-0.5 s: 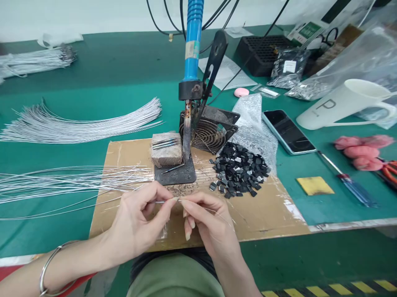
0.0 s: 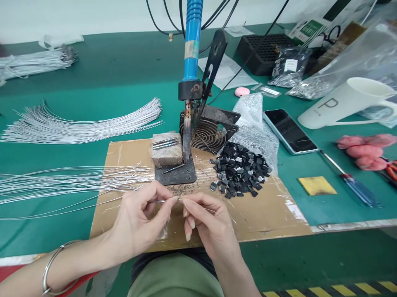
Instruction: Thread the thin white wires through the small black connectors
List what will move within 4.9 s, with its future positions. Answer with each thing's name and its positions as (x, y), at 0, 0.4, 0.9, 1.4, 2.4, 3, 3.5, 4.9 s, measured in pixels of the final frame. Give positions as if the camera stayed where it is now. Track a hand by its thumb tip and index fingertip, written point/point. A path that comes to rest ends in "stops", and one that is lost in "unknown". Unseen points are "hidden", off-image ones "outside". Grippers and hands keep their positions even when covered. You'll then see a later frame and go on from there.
thin white wire pair: (102, 191) (102, 191) (79, 187) (55, 184) hidden hidden hidden hidden
thin white wire pair: hidden hidden hidden hidden (106, 124) (89, 176) (117, 203) (93, 212)
left hand: (171, 199)/(169, 207) (172, 197)/(169, 207) (154, 179)/(153, 186) (132, 164)/(134, 166) (115, 117)/(114, 120) (94, 178)/(88, 183) (112, 199)/(109, 209) unknown
right hand: (187, 200)/(182, 204) (184, 201)/(180, 202) (214, 192)/(199, 192) (229, 191)/(213, 190) (223, 194)/(210, 201) (196, 204)/(189, 203) (185, 209)/(185, 216) (189, 213)/(189, 226)

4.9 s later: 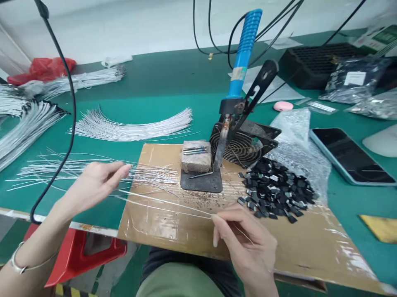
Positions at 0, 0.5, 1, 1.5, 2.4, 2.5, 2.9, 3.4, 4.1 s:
thin white wire pair: (133, 196) (145, 187) (144, 183) (143, 183) (144, 181) (144, 181) (144, 181) (143, 183) (143, 186)
right hand: (216, 218)/(215, 229) (216, 214)/(215, 226) (231, 209)/(219, 213) (218, 204)/(209, 199) (214, 206)/(208, 206) (213, 206)/(209, 208) (215, 205)/(209, 207) (214, 202)/(209, 205) (220, 204)/(208, 198)

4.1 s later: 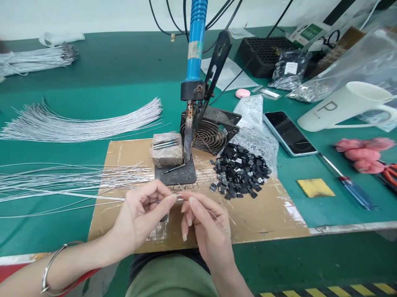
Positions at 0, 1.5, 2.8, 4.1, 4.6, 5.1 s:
thin white wire pair: hidden hidden hidden hidden (116, 124) (103, 166)
left hand: (177, 196)/(172, 207) (172, 200)/(171, 212) (171, 199)/(172, 208) (131, 139)/(133, 139) (126, 120)/(128, 124) (115, 163)/(109, 170)
right hand: (192, 199)/(180, 195) (185, 203)/(180, 207) (185, 201)/(182, 203) (265, 191)/(237, 197) (260, 191)/(236, 199) (231, 197)/(216, 205)

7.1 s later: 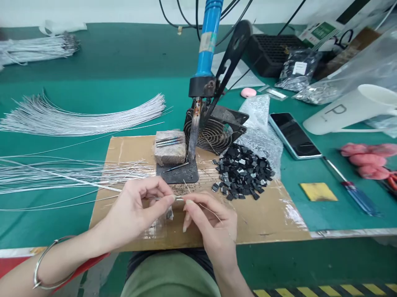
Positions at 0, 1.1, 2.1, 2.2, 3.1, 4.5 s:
thin white wire pair: (102, 186) (102, 190) (101, 190) (101, 190) (102, 191) (80, 184)
left hand: (176, 196)/(173, 207) (177, 197)/(172, 207) (177, 199)/(171, 207) (176, 198)/(171, 206) (175, 195)/(171, 204) (156, 179)/(155, 186)
right hand: (189, 201)/(183, 202) (185, 201)/(180, 201) (186, 200)/(181, 202) (186, 199)/(181, 203) (184, 201)/(180, 201) (215, 193)/(200, 189)

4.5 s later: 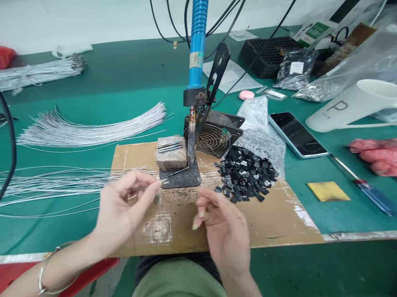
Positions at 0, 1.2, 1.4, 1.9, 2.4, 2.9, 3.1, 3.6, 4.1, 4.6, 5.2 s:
thin white wire pair: hidden (119, 122) (105, 117) (122, 208) (97, 206) (104, 199) (108, 199) stops
left hand: (159, 183)/(158, 190) (123, 119)/(125, 123) (110, 118)/(110, 123) (135, 211)/(129, 218) (155, 226)/(160, 226) (181, 205)/(173, 214) (179, 199)/(173, 210) (180, 199)/(175, 210) (181, 201)/(176, 213) (180, 205)/(175, 216) (180, 204)/(175, 215)
right hand: (216, 195)/(202, 192) (243, 194)/(228, 195) (242, 195)/(226, 197) (190, 213)/(190, 226) (182, 217)/(186, 235) (205, 201)/(189, 208) (197, 202)/(187, 202) (186, 204)/(183, 207) (186, 205)/(181, 203) (186, 207)/(183, 209) (188, 205)/(183, 208)

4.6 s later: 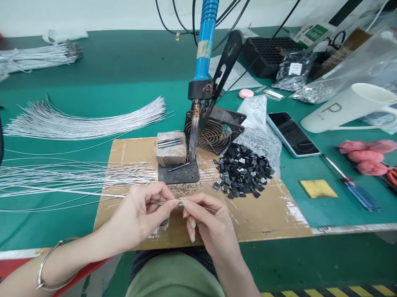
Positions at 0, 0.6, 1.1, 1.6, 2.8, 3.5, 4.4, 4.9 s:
thin white wire pair: (105, 196) (106, 195) (107, 191) (107, 191) (107, 194) (107, 194) (107, 194) (94, 191)
left hand: (180, 201)/(174, 212) (180, 200)/(174, 210) (176, 199)/(172, 208) (175, 198)/(173, 208) (178, 197)/(176, 207) (175, 199)/(174, 209) (175, 197)/(174, 208) (166, 188)/(165, 196)
right hand: (186, 202)/(182, 205) (188, 200)/(182, 203) (189, 198)/(184, 200) (189, 199)/(183, 202) (186, 200)/(181, 199) (187, 201)/(183, 204) (187, 200)/(182, 201) (218, 192)/(200, 188)

